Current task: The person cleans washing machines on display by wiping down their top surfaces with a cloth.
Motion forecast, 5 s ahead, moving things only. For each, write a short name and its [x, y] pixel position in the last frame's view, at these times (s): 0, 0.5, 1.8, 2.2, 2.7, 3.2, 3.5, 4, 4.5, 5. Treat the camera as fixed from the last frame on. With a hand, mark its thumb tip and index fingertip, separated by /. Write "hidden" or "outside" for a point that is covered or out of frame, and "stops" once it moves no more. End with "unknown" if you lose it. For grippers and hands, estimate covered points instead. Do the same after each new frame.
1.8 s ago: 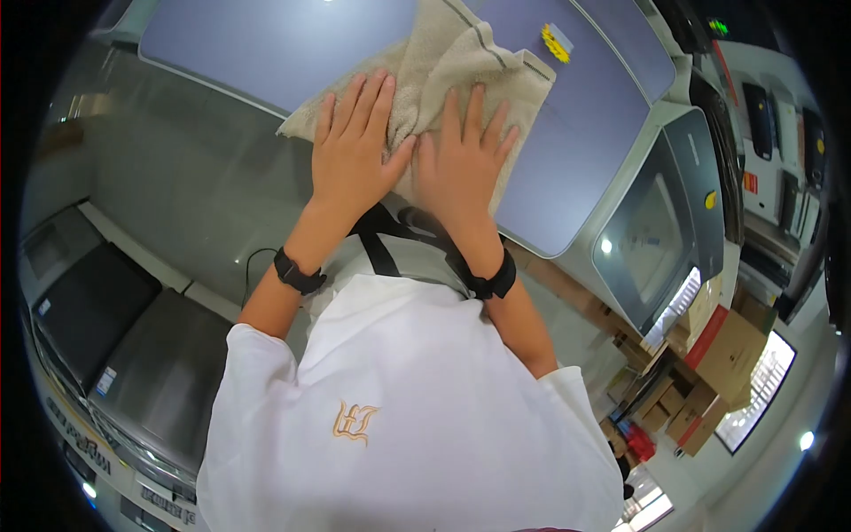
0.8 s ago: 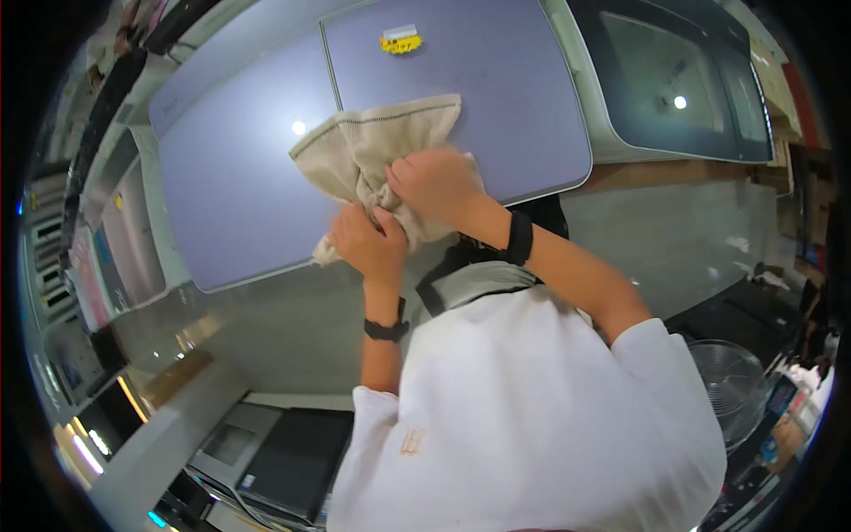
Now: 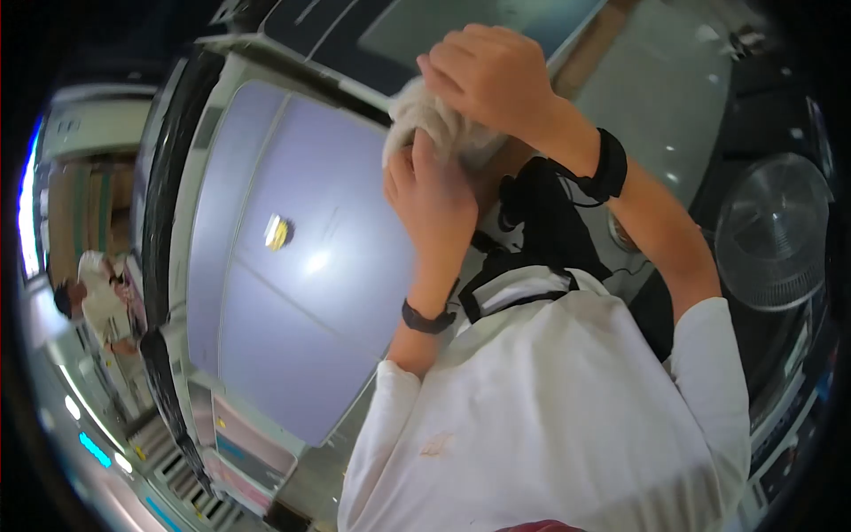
beige cleaning cloth: [436, 120] [489, 44] [502, 18] [514, 15] [525, 9] outside outside [520, 17] outside outside
left hand: [453, 164]/[426, 132] [518, 113]/[490, 85] [507, 40]/[478, 17] [520, 55]/[485, 30] [535, 53]/[499, 27] [550, 42]/[524, 13] [567, 16]/outside [533, 54]/[510, 30] outside [537, 6]/outside
right hand: [432, 75]/[451, 77] [535, 49]/[520, 27] [504, 9]/outside [544, 19]/outside [564, 19]/[550, 4] [560, 2]/outside outside [524, 11]/outside outside outside

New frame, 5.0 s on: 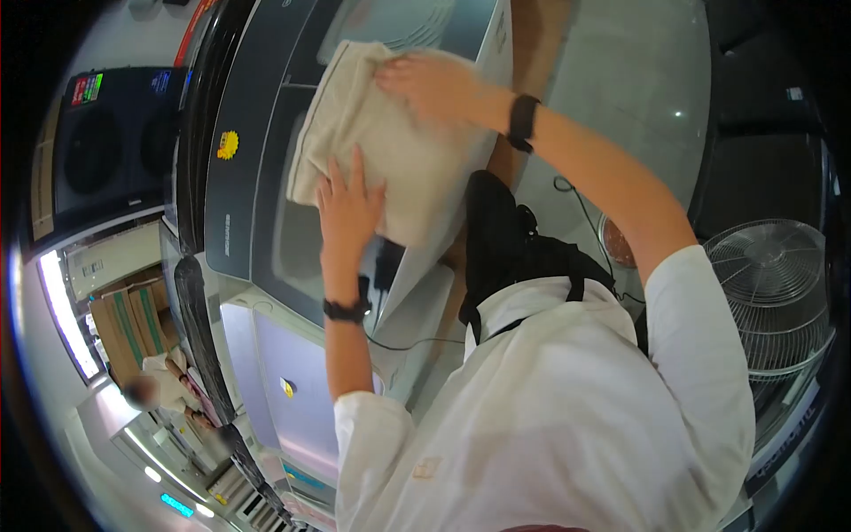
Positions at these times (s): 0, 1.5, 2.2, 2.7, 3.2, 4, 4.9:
beige cleaning cloth: [379, 137] [353, 69] [364, 24] outside [393, 21] [434, 11] [446, 1]
left hand: [379, 183]/[358, 147] [327, 65]/[331, 45] [366, 44]/[354, 15] [376, 34]/[362, 5] [421, 70]/[400, 31] [477, 60]/[464, 26] [489, 50]/[476, 26]
right hand: [408, 97]/[381, 80] [383, 37]/[363, 15] outside outside [439, 19]/[448, 17] outside outside

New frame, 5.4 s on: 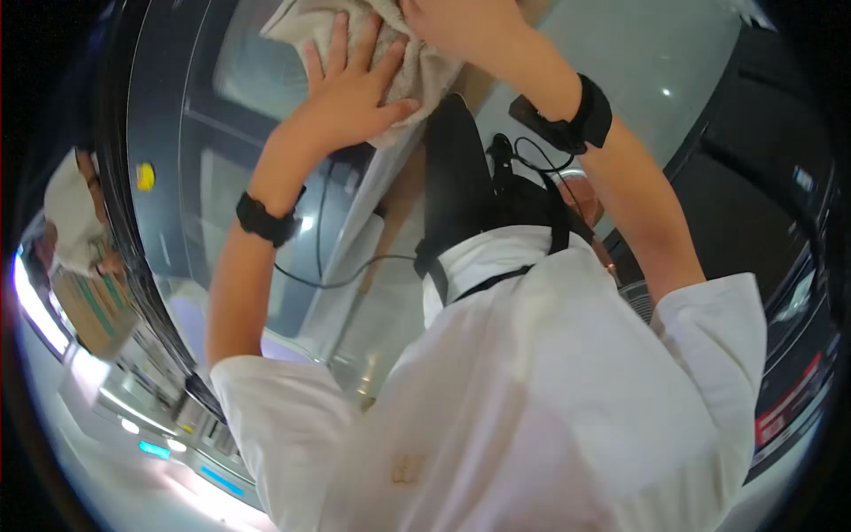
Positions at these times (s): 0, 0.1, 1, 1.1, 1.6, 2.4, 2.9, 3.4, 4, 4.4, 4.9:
beige cleaning cloth: [386, 47] [378, 88] [289, 229] [294, 207] [334, 90] [294, 243] [309, 202] [312, 85] [322, 77] [324, 102] [327, 134]
left hand: [398, 93]/[391, 32] [391, 138]/[383, 79] [358, 270]/[328, 251] [364, 240]/[330, 218] [428, 122]/[381, 82] [334, 254]/[290, 253] [379, 210]/[322, 197] [424, 109]/[327, 62] [394, 81]/[322, 31] unknown
right hand: [403, 8]/[421, 5] [394, 53]/[413, 48] [339, 245]/[341, 236] [345, 212]/[349, 203] [404, 78]/[412, 72] [307, 226]/[312, 213] [338, 162]/[349, 150] [346, 39]/[350, 30] [339, 9]/[333, 7] unknown

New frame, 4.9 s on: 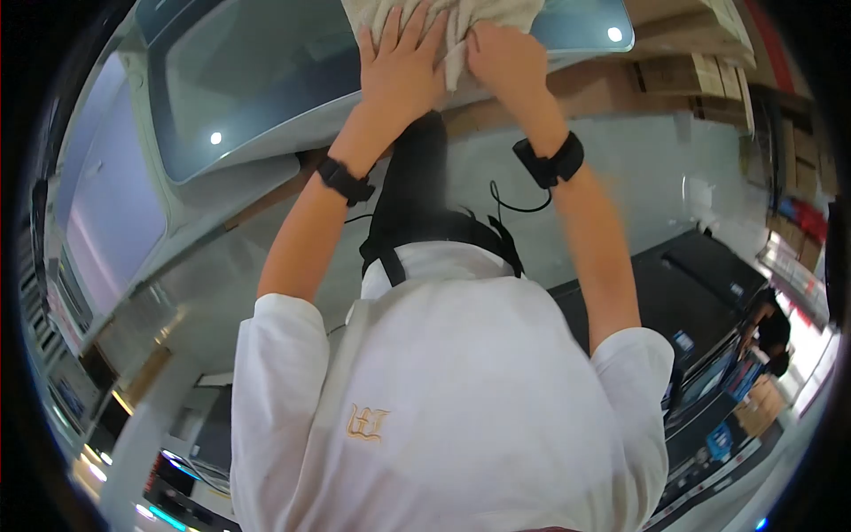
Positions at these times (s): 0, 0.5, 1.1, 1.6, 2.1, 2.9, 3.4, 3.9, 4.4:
beige cleaning cloth: [445, 24] [278, 83] [275, 52] [212, 239] [156, 400] [156, 403] [134, 391] [125, 403] [131, 409]
left hand: [441, 57]/[446, 14] [288, 149]/[263, 116] [305, 92]/[277, 62] [247, 270]/[256, 266] [174, 403]/[176, 390] [159, 403]/[160, 399] [134, 389]/[133, 385] [142, 402]/[142, 400] [136, 407]/[137, 403]
right hand: [469, 35]/[480, 40] [306, 107]/[321, 104] [328, 92]/[342, 91] [205, 254]/[216, 247] [158, 413]/[158, 408] [153, 401]/[153, 399] [132, 394]/[134, 391] [124, 405]/[126, 402] [123, 410]/[123, 409]

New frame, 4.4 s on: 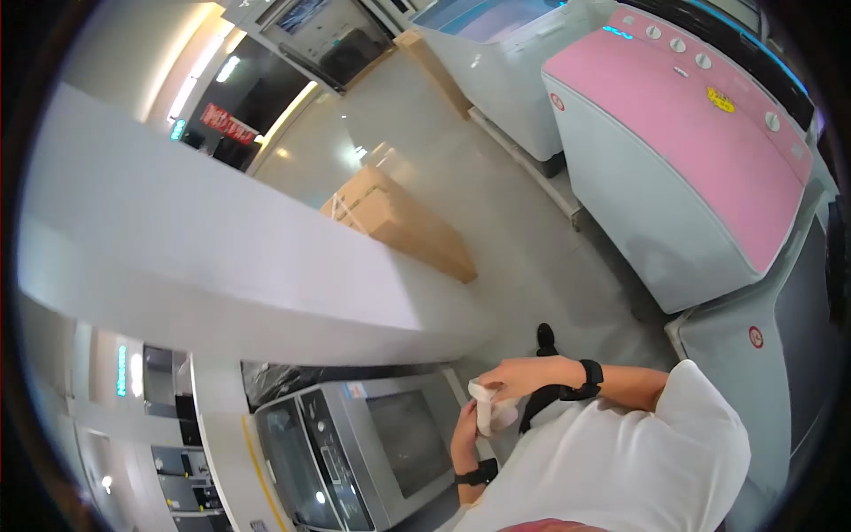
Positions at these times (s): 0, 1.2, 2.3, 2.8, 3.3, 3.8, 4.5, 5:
beige cleaning cloth: [491, 410] [609, 90] [603, 76] [640, 99] [605, 81] [564, 68] [599, 79] [596, 82]
left hand: [483, 403]/[489, 397] [591, 98]/[598, 85] [569, 90]/[584, 77] [635, 84]/[642, 83] [576, 92]/[595, 76] [543, 77]/[551, 65] [573, 91]/[585, 75] [576, 93]/[587, 82]
right hand: [495, 400]/[492, 389] [614, 105]/[615, 93] [606, 77]/[614, 68] [660, 104]/[672, 104] [605, 95]/[615, 96] [554, 77]/[557, 80] [606, 98]/[624, 90] [598, 105]/[603, 98]

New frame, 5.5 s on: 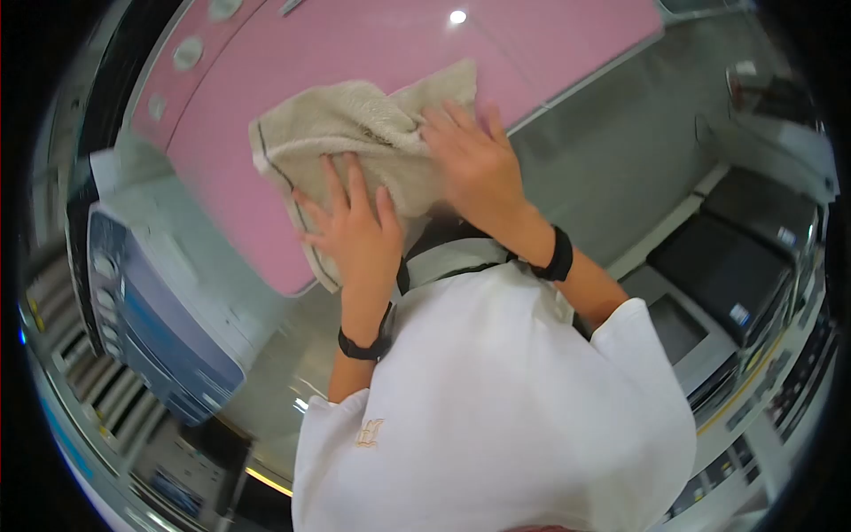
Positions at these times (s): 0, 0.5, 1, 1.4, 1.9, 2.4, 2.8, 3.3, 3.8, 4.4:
beige cleaning cloth: [372, 153] [517, 41] [594, 20] [609, 5] outside outside outside outside outside outside
left hand: [381, 192]/[353, 153] [521, 66]/[495, 27] [604, 55]/[591, 16] [625, 29]/outside [691, 20]/outside [694, 10]/outside outside outside outside outside
right hand: [448, 150]/[430, 126] [574, 38]/[564, 16] [639, 29]/[635, 11] [649, 17]/outside outside outside outside outside outside outside

